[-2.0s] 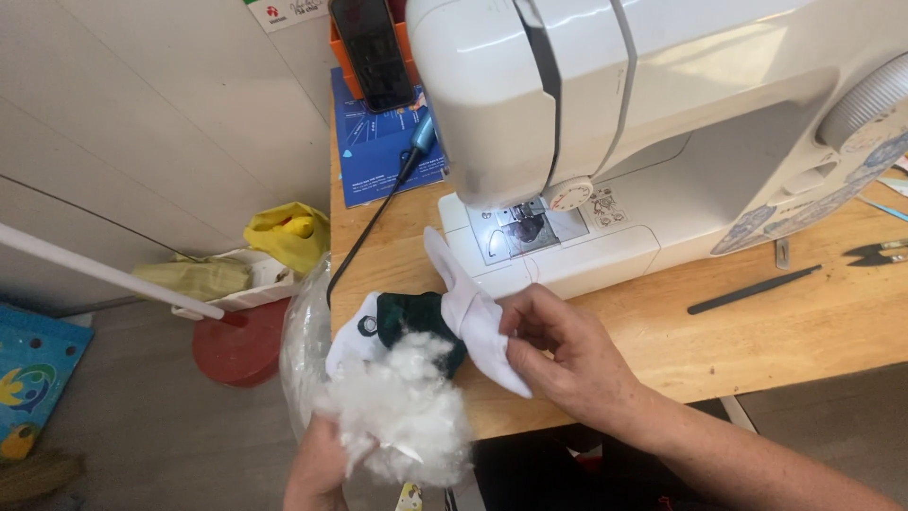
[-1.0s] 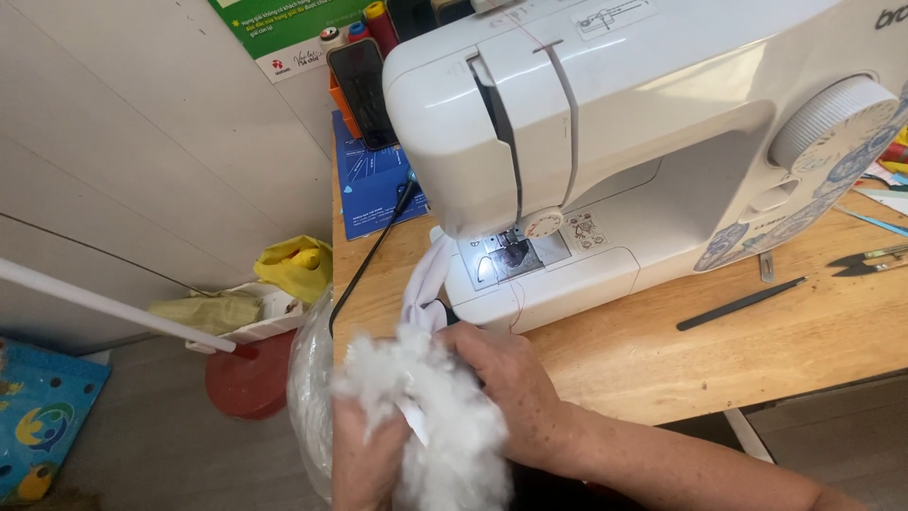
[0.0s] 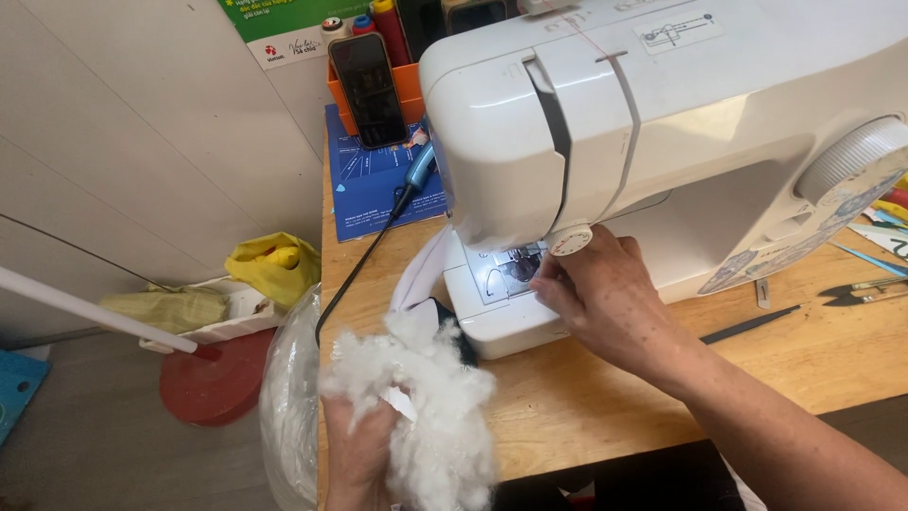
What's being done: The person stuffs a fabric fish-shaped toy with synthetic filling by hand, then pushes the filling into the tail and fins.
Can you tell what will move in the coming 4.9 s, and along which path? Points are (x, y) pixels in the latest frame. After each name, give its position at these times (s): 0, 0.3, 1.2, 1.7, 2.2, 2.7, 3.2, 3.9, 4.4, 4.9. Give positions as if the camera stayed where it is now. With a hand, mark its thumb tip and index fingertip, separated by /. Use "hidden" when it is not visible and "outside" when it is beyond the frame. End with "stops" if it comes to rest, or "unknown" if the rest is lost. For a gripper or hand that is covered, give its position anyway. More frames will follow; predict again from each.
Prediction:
green and white fabric fish toy: (426, 301) (424, 300) (424, 309) (417, 308) (416, 306) (382, 349) (375, 348) (361, 385) (362, 317) (351, 314)
clump of white synthetic filling: (423, 405) (423, 407) (425, 417) (419, 416) (415, 421) (448, 452) (453, 452) (474, 437) (409, 403) (343, 423)
left hand: (414, 377)/(373, 331) (411, 382)/(378, 341) (413, 397)/(380, 360) (408, 390)/(393, 360) (409, 387)/(399, 358) (441, 445)/(410, 400) (446, 434)/(420, 391) (446, 427)/(398, 366) (368, 392)/(364, 348) (307, 403)/(249, 386)
right hand: (541, 280)/(553, 285) (551, 285)/(551, 267) (561, 271)/(548, 274) (608, 235)/(612, 223) (561, 342)/(552, 233) (480, 410)/(477, 391) (469, 386)/(465, 361) (463, 401)/(477, 367) (396, 378)/(390, 356) (382, 369)/(380, 358)

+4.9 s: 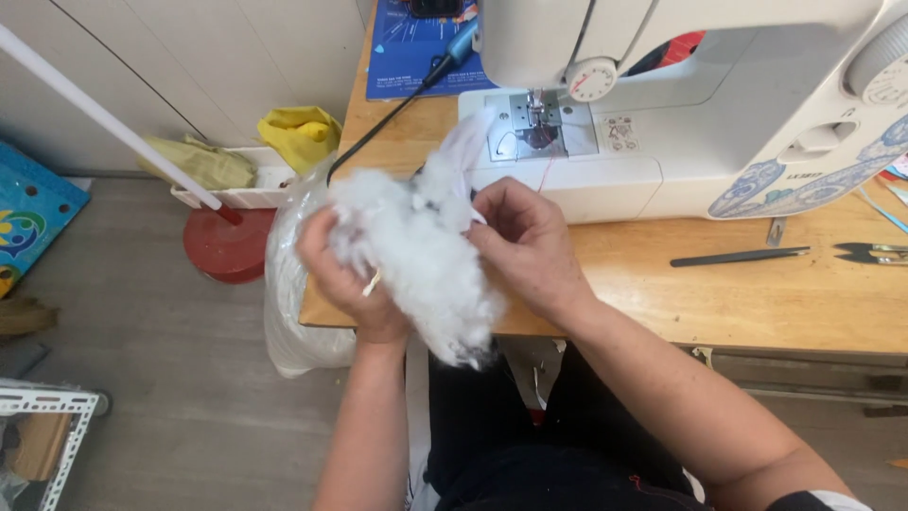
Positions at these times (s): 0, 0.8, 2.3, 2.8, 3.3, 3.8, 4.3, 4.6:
green and white fabric fish toy: (447, 168) (440, 185) (447, 177) (447, 173) (447, 174) (445, 168) (430, 177) (430, 183)
clump of white synthetic filling: (423, 263) (442, 283) (494, 295) (493, 304) (483, 311) stops
left hand: (398, 232)/(345, 206) (475, 289)/(440, 236) (501, 275)/(476, 239) (485, 260)/(447, 193) (476, 215)/(444, 200) (447, 246)/(424, 180) (440, 247)/(434, 223) (367, 237)/(372, 228)
right hand: (463, 229)/(465, 217) (498, 242)/(488, 239) (487, 221)/(492, 216) (476, 250)/(477, 221) (489, 241)/(476, 227) (510, 220)/(493, 224) stops

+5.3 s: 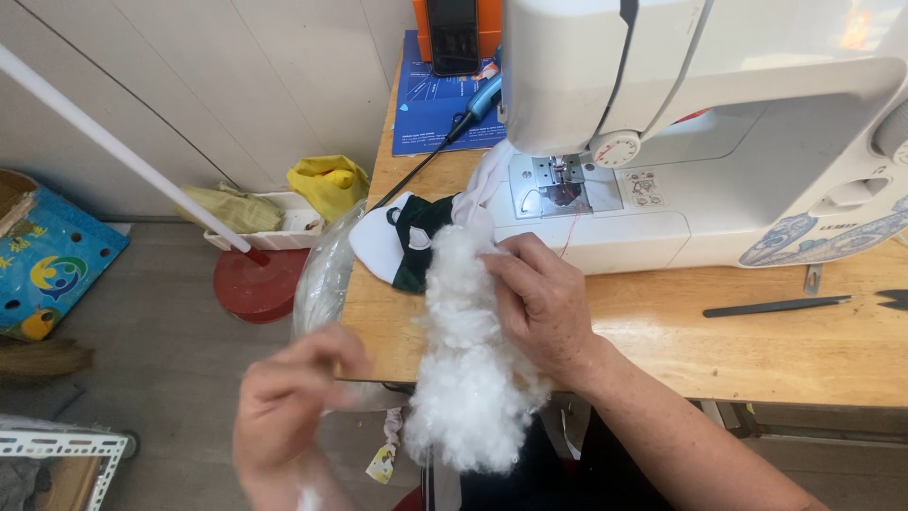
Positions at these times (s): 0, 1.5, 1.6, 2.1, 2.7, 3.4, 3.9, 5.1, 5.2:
green and white fabric fish toy: (426, 230) (426, 226) (426, 226) (426, 228) (414, 215) (413, 232) (407, 240) stops
clump of white synthetic filling: (468, 355) (476, 383) (476, 390) (477, 378) (479, 394) (473, 403) (466, 393) (422, 359) (435, 368)
left hand: (300, 382)/(337, 392) (451, 281)/(437, 247) (453, 288)/(442, 255) (470, 294)/(449, 266) (455, 259)/(433, 248) (449, 290)/(442, 277) (440, 335)/(418, 270) (463, 286)/(443, 256) (466, 279)/(443, 251)
right hand: (509, 267)/(484, 261) (472, 281)/(459, 284) (473, 282)/(460, 284) (479, 278)/(468, 289) (472, 282)/(458, 283) (469, 292)/(465, 294) (477, 300)/(457, 283) (463, 311)/(465, 288) (456, 313)/(462, 305)

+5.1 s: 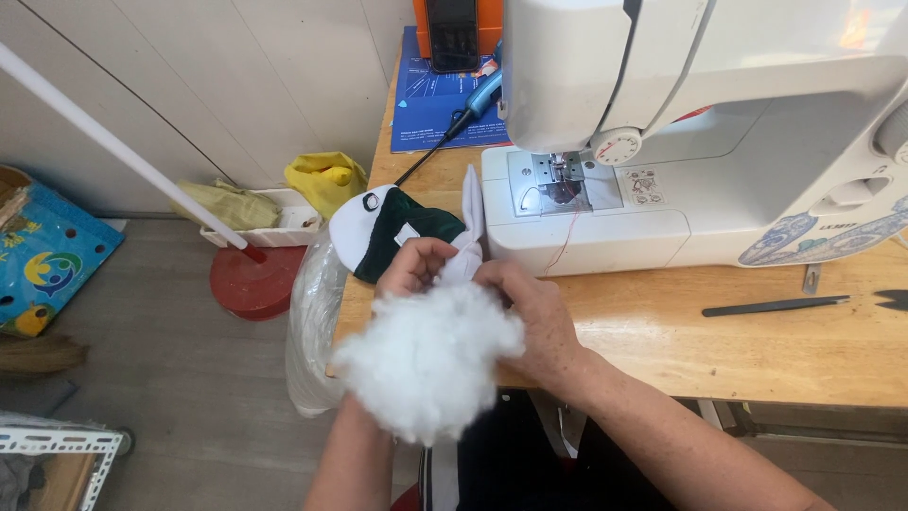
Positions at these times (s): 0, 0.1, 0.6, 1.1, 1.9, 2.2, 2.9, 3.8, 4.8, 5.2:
green and white fabric fish toy: (414, 233) (411, 235) (410, 232) (360, 274) (358, 262) (439, 185) (454, 167) (419, 223) (432, 214) (413, 221)
clump of white synthetic filling: (428, 358) (442, 367) (437, 348) (402, 236) (455, 228) (378, 247) (436, 282) (432, 334) (442, 335) (440, 331)
left hand: (471, 284)/(450, 253) (473, 277)/(449, 249) (446, 286)/(426, 262) (475, 288)/(430, 238) (442, 287)/(440, 246) (433, 267)/(385, 210) (445, 293)/(434, 239) (452, 264)/(418, 244) (447, 289)/(437, 293) (431, 250)/(415, 255)
right hand: (470, 310)/(473, 287) (464, 312)/(469, 304) (468, 302)/(472, 306) (472, 295)/(469, 302) (479, 286)/(481, 292) (451, 294)/(451, 275) (456, 314)/(476, 241) (468, 299)/(444, 312) (473, 306)/(461, 318) (470, 310)/(446, 320)

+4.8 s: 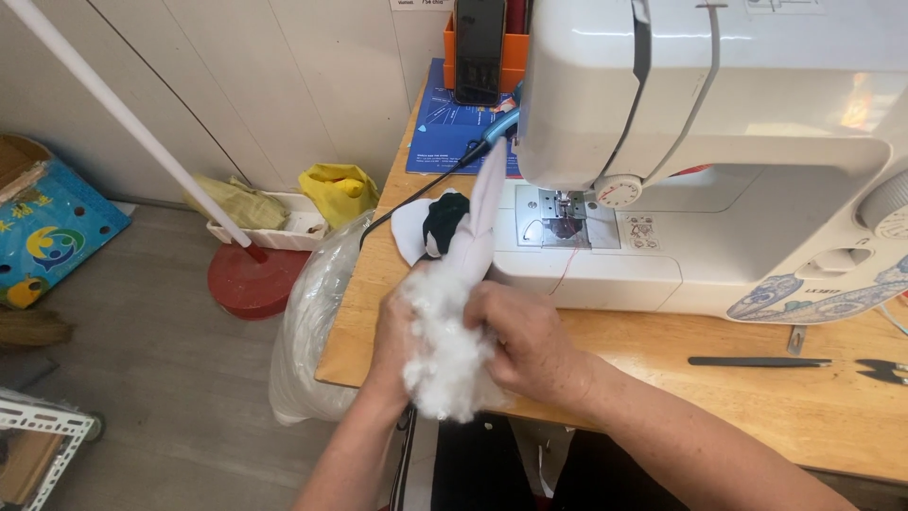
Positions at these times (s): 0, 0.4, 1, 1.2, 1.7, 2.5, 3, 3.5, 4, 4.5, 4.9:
green and white fabric fish toy: (451, 230) (433, 234) (427, 246) (438, 247) (435, 244) (413, 254) (406, 255) (409, 254) (391, 256) (399, 255) (397, 268)
clump of white synthetic filling: (447, 345) (445, 341) (474, 349) (460, 356) (453, 352) (440, 354) (450, 354) (451, 364) (434, 354) (447, 354) (453, 341)
left hand: (455, 302)/(445, 305) (445, 263)/(430, 266) (451, 339)/(464, 328) (460, 338)/(466, 292) (436, 362)/(441, 286) (459, 305)/(439, 282) (432, 322)/(429, 308) (451, 314)/(431, 289) (447, 296)/(420, 271) (448, 289)/(440, 274) (444, 298)/(446, 264)
right hand: (481, 319)/(469, 329) (477, 323)/(454, 330) (493, 327)/(488, 305) (482, 336)/(470, 331) (463, 313)/(462, 308) (463, 322)/(449, 319) (457, 316)/(468, 289) (455, 323)/(465, 299) (459, 308)/(451, 317) (450, 297)/(451, 301) (439, 311)/(462, 316)

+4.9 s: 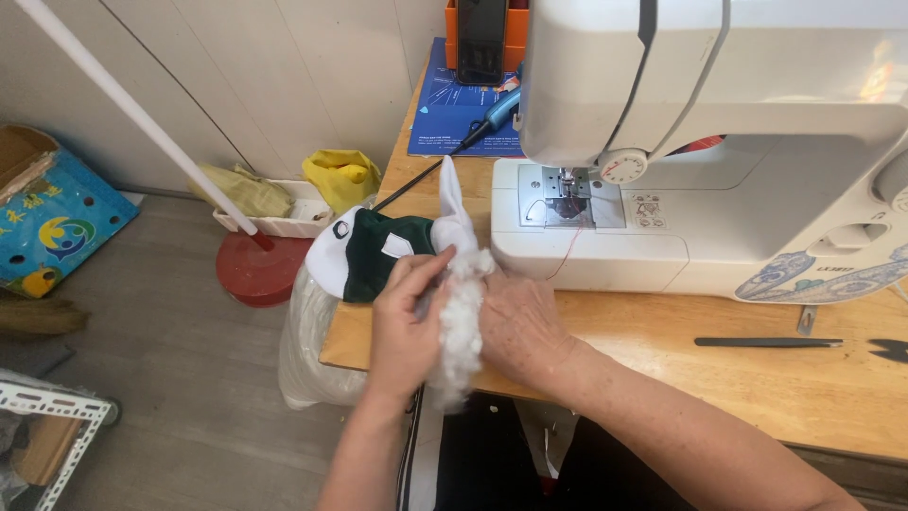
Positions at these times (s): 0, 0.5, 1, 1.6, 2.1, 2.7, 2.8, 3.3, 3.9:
green and white fabric fish toy: (402, 253) (418, 234) (408, 235) (405, 241) (415, 225) (414, 226) (412, 229) (379, 254) (363, 275)
clump of white synthetic filling: (460, 326) (445, 335) (450, 332) (450, 351) (436, 366) (419, 309) (417, 311) (437, 308) (447, 297)
left hand: (450, 283)/(451, 249) (454, 270)/(435, 274) (446, 283)/(440, 264) (450, 295)/(434, 278) (430, 283)/(432, 257) (446, 290)/(431, 269) (443, 274)/(430, 270) (433, 311)/(430, 277) (392, 259)/(432, 252)
right hand: (444, 296)/(468, 301) (466, 302)/(444, 287) (470, 294)/(465, 299) (464, 293)/(457, 294) (451, 313)/(452, 322) (466, 304)/(458, 287) (458, 306)/(444, 294) (469, 302)/(455, 306) (453, 304)/(446, 298)

